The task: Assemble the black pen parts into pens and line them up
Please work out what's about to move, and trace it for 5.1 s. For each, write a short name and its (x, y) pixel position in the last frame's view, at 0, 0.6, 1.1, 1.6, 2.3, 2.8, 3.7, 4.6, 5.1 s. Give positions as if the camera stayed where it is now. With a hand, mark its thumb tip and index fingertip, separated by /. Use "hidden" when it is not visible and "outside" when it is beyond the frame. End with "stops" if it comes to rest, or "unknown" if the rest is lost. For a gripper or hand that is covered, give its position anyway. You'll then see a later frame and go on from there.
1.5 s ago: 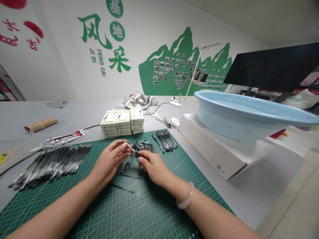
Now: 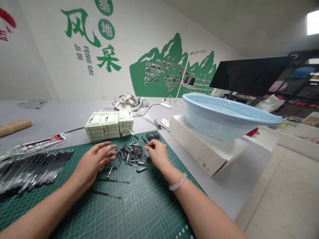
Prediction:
black gel pen: hidden hidden hidden hidden (142, 157) (142, 162) (136, 164) (136, 166) (131, 163)
clear pen cap with black clip: hidden hidden hidden hidden hidden (136, 172) (124, 155) (125, 159) (123, 158)
left hand: (113, 146)/(113, 143) (84, 144)/(82, 143) (76, 157)/(66, 160) unknown
right hand: (147, 147)/(146, 149) (161, 143)/(162, 144) (161, 142)/(162, 143) (135, 152)/(133, 149) (139, 166)/(141, 163) (139, 173)/(140, 169) (128, 162)/(127, 163) (128, 170)/(131, 165) (127, 163)/(130, 164)

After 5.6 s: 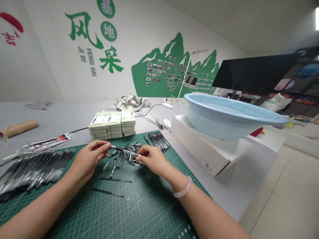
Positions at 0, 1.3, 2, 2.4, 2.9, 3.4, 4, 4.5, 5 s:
black gel pen: hidden hidden (104, 151) (139, 150) (139, 158) (138, 157) (138, 156) (129, 158) (130, 160)
clear pen cap with black clip: hidden hidden hidden hidden hidden hidden (128, 161) (119, 151) (122, 153)
left hand: (113, 145)/(111, 145) (70, 157)/(65, 158) (107, 148)/(103, 154) (127, 156)/(126, 159) (124, 159)/(123, 163) (124, 161)/(124, 164) (129, 160)/(130, 159) (117, 148)/(117, 146) (120, 149)/(120, 148)
right hand: (135, 161)/(137, 158) (162, 145)/(163, 142) (137, 154)/(136, 150) (136, 155)/(134, 152) (137, 166)/(138, 163) (137, 164)/(137, 163) (128, 162)/(131, 165) (130, 159)/(126, 162) (129, 166)/(132, 163)

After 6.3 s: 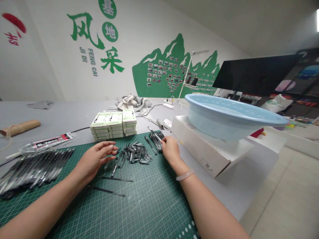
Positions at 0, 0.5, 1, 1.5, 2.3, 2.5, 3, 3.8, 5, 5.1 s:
black gel pen: hidden hidden hidden (83, 151) (146, 153) (143, 156) (141, 156) (133, 158) hidden hidden
clear pen cap with black clip: hidden hidden hidden hidden hidden hidden (133, 160) (126, 154) hidden hidden
left hand: (117, 146)/(116, 144) (117, 149)/(118, 147) (72, 151)/(64, 154) (90, 152)/(82, 155) (127, 157)/(128, 157) (127, 157)/(128, 157) (132, 160)/(132, 160) (125, 152)/(125, 149) (103, 140)/(102, 138) (101, 139)/(100, 137)
right hand: (162, 141)/(161, 143) (168, 144)/(167, 143) (165, 140)/(164, 140) (153, 143)/(150, 142) (146, 159)/(145, 159) (145, 163)/(144, 162) (131, 165)/(132, 163) (134, 159)/(130, 164) (165, 143)/(165, 145) (165, 143)/(165, 145)

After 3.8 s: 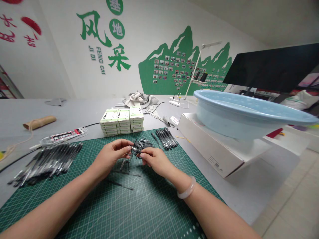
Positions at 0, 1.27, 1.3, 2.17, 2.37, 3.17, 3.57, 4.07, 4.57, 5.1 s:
black gel pen: hidden hidden hidden (80, 141) (93, 141) (149, 143) (148, 144) (138, 152) stops
clear pen cap with black clip: hidden hidden hidden hidden hidden hidden (131, 150) (126, 142) (132, 147) (134, 146)
left hand: (133, 147)/(133, 145) (112, 135)/(111, 133) (110, 134)/(109, 132) (89, 144)/(79, 147) unknown
right hand: (141, 155)/(138, 160) (172, 140)/(172, 142) (172, 140)/(172, 142) (165, 137)/(163, 137) (143, 152)/(141, 147) (148, 146)/(147, 144) (147, 147)/(145, 146) (140, 156)/(135, 155) (138, 155)/(134, 158) (138, 154)/(134, 156)

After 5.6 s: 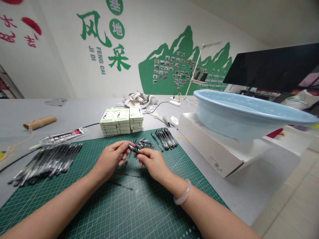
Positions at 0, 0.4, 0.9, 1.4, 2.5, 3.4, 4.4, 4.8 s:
black gel pen: (138, 153) (131, 147) hidden hidden hidden hidden hidden hidden
black gel pen: hidden hidden hidden hidden (150, 147) (139, 150) (133, 146) (169, 132)
clear pen cap with black clip: (132, 148) (123, 142) hidden hidden hidden hidden hidden hidden
clear pen cap with black clip: hidden hidden hidden hidden hidden (128, 140) (125, 141) (164, 126)
left hand: (131, 143)/(134, 145) (123, 138)/(125, 140) (112, 138)/(113, 137) unknown
right hand: (138, 156)/(135, 160) (143, 155)/(144, 155) (171, 139)/(170, 140) (168, 140)/(169, 140) (146, 149)/(145, 145) (139, 154)/(136, 156) (141, 154)/(142, 155) (172, 137)/(171, 139)

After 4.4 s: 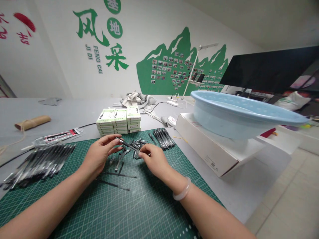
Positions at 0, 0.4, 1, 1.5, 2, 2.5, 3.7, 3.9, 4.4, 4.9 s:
black gel pen: (131, 147) (166, 133) hidden hidden hidden hidden hidden hidden hidden hidden
black gel pen: hidden hidden hidden (77, 151) (138, 155) (146, 149) (135, 152) (134, 152) (146, 142) (147, 142)
clear pen cap with black clip: (122, 141) (162, 127) hidden hidden hidden hidden hidden hidden hidden hidden
clear pen cap with black clip: hidden hidden hidden hidden hidden hidden (121, 140) (125, 142) (117, 148) hidden
left hand: (123, 140)/(123, 136) (117, 138)/(117, 136) (74, 149)/(70, 150) (87, 148)/(80, 152) (131, 148)/(131, 151) (118, 149)/(119, 149) (124, 141)/(124, 137) (124, 141)/(125, 138) (117, 148)/(116, 148) (120, 148)/(120, 146)
right hand: (139, 155)/(139, 155) (170, 137)/(168, 139) (170, 139)/(170, 140) (163, 137)/(161, 137) (135, 156)/(135, 147) (142, 150)/(141, 144) (137, 160)/(132, 154) (137, 160)/(132, 154) (144, 146)/(145, 147) (145, 145)/(145, 147)

